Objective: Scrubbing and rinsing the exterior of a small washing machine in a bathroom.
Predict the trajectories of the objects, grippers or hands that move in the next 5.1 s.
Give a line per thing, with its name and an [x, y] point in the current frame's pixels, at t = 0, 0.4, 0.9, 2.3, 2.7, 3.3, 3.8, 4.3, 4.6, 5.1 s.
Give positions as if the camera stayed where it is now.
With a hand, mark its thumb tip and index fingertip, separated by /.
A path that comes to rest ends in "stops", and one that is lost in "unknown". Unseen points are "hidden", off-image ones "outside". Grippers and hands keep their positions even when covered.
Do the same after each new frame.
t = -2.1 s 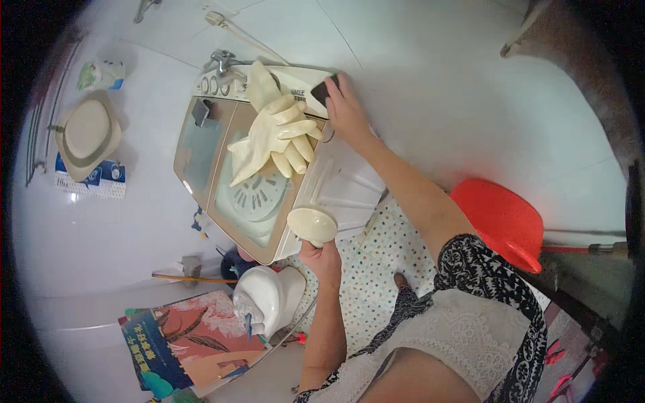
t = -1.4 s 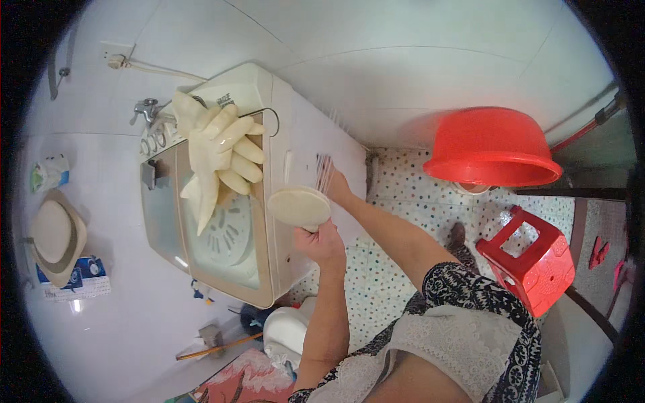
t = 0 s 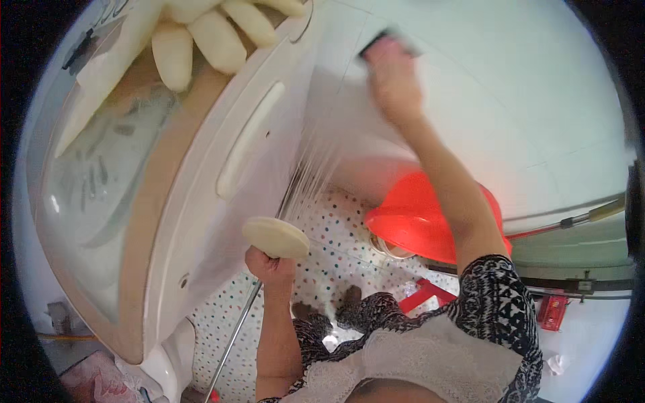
cream handheld shower head: [276, 238] [263, 229] [277, 241] [288, 239] [296, 242] [301, 242] [306, 244] [301, 227] [292, 233] [299, 237]
black scouring pad: [383, 46] [346, 122] [323, 172] [461, 124] [484, 179] [597, 176] [531, 128] [555, 188] [518, 231] [456, 283]
large red plastic basin: [428, 219] [428, 219] [428, 219] [428, 219] [428, 219] [428, 219] [428, 219] [428, 219] [428, 219] [442, 223]
left hand: [283, 240]/[277, 239] [269, 238]/[262, 233] [283, 251]/[275, 245] [295, 250]/[288, 244] [299, 256]/[293, 249] [304, 254]/[299, 248] [311, 256]/[303, 247] [307, 239]/[300, 234] [297, 246]/[290, 240] [305, 248]/[298, 243]
right hand: [384, 71]/[384, 53] [340, 65]/[330, 48] [330, 174]/[323, 166] [425, 132]/[467, 126] [457, 156]/[491, 174] [573, 153]/[597, 168] [494, 140]/[533, 124] [550, 182]/[568, 193] [531, 209]/[533, 200] [464, 281]/[464, 274]

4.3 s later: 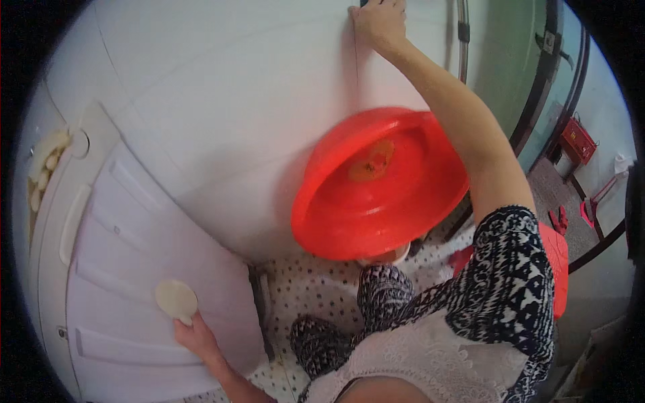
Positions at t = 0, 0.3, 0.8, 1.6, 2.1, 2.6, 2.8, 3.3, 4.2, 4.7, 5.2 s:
cream handheld shower head: [176, 299] [179, 311] [184, 311] [149, 311] hidden hidden hidden hidden hidden hidden hidden
black scouring pad: [369, 3] [404, 78] [436, 226] hidden hidden hidden hidden hidden hidden hidden hidden
large red plastic basin: [381, 183] [381, 183] [387, 193] [376, 175] [416, 201] outside hidden hidden hidden hidden hidden
left hand: [191, 309]/[186, 308] [194, 323]/[188, 320] [200, 321]/[195, 320] [165, 306]/[173, 313] unknown
right hand: [354, 7]/outside [364, 39]/[359, 35] [441, 212]/[432, 206] [421, 105]/[415, 94] [572, 81]/[572, 98] unknown

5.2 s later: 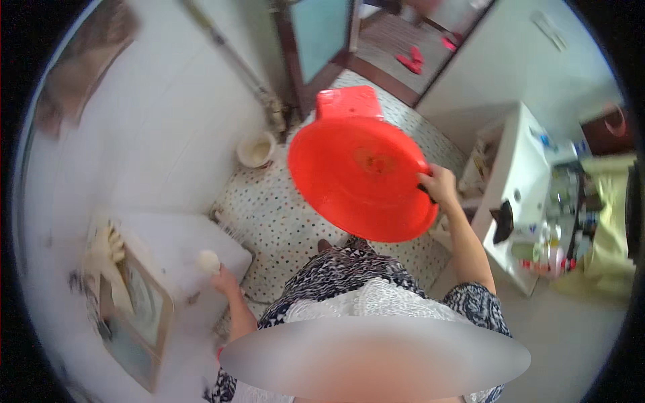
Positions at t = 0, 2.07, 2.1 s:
cream handheld shower head: [208, 262] [170, 245] [170, 244]
large red plastic basin: [363, 178] [320, 87] [320, 87]
left hand: [219, 265]/[220, 270] [177, 243]/[180, 248] [177, 242]/[180, 248]
right hand: [419, 174]/[423, 172] [309, 166]/[312, 166] [310, 166]/[313, 166]

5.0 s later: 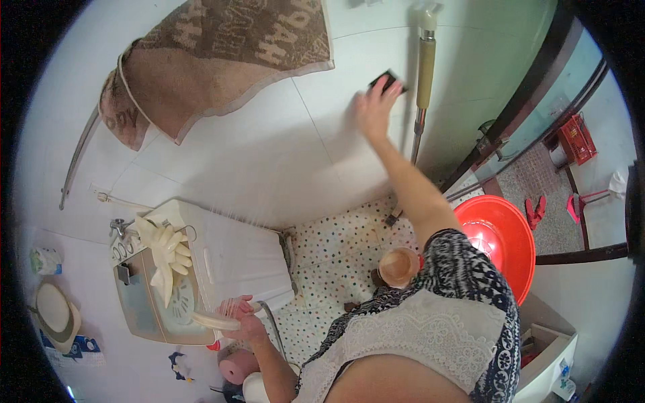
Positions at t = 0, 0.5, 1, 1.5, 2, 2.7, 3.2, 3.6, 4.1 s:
cream handheld shower head: [216, 320] [233, 292] [235, 283] [229, 283] [236, 277] [257, 278] [259, 298] stops
black scouring pad: [387, 85] [382, 75] [403, 107] [345, 135] [267, 179] [297, 207] [279, 221] [288, 222] [245, 238]
left hand: [234, 307]/[233, 307] [251, 284]/[251, 285] [258, 277]/[262, 282] [247, 273]/[252, 279] [246, 274]/[248, 279] [263, 276]/[264, 276] [263, 290]/[264, 292] [261, 295]/[261, 295] [260, 295]/[259, 294]
right hand: [353, 101]/[366, 80] [356, 96]/[363, 74] [378, 102]/[398, 105] [331, 133]/[343, 127] [267, 198]/[261, 186] [299, 216]/[293, 208] [285, 228]/[277, 226] [291, 229]/[283, 226] [255, 242]/[247, 242]

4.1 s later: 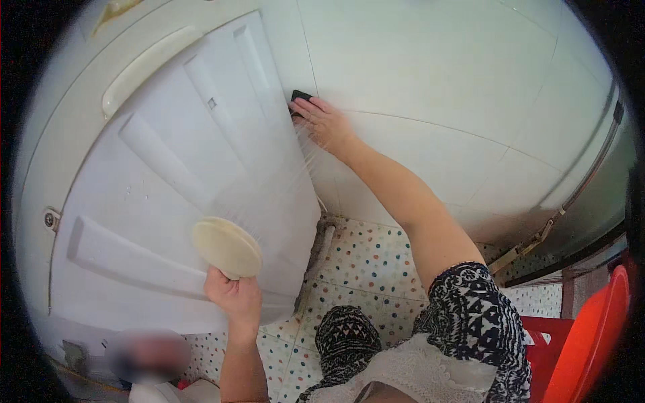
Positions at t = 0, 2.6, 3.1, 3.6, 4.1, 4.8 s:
cream handheld shower head: [227, 247] [279, 264] [316, 237] [334, 271] [343, 237] [358, 234]
black scouring pad: [301, 104] [539, 168] [534, 154] [519, 137] [526, 112] [563, 73]
left hand: [237, 255]/[236, 252] [309, 270]/[309, 267] [338, 248]/[337, 257] [361, 274]/[360, 296] [364, 239]/[361, 256] [378, 238]/[368, 246]
right hand: [313, 131]/[297, 115] [511, 165]/[535, 155] [514, 157]/[524, 146] [501, 155]/[515, 135] [504, 127]/[524, 112] [547, 94]/[558, 78]

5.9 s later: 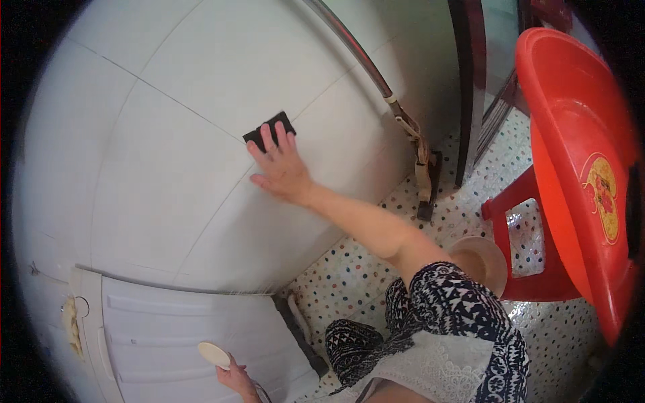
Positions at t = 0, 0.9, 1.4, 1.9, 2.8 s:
cream handheld shower head: [214, 355] [221, 336] [240, 335] [246, 335] [242, 379]
black scouring pad: [269, 133] [366, 133] [383, 111] [367, 160] [227, 255]
left hand: [228, 354]/[228, 358] [233, 336]/[233, 340] [252, 335]/[252, 340] [258, 335]/[256, 339] [251, 379]/[248, 380]
right hand: [261, 170]/[268, 129] [345, 135]/[366, 126] [361, 112]/[367, 100] [354, 159]/[368, 156] [246, 264]/[225, 265]

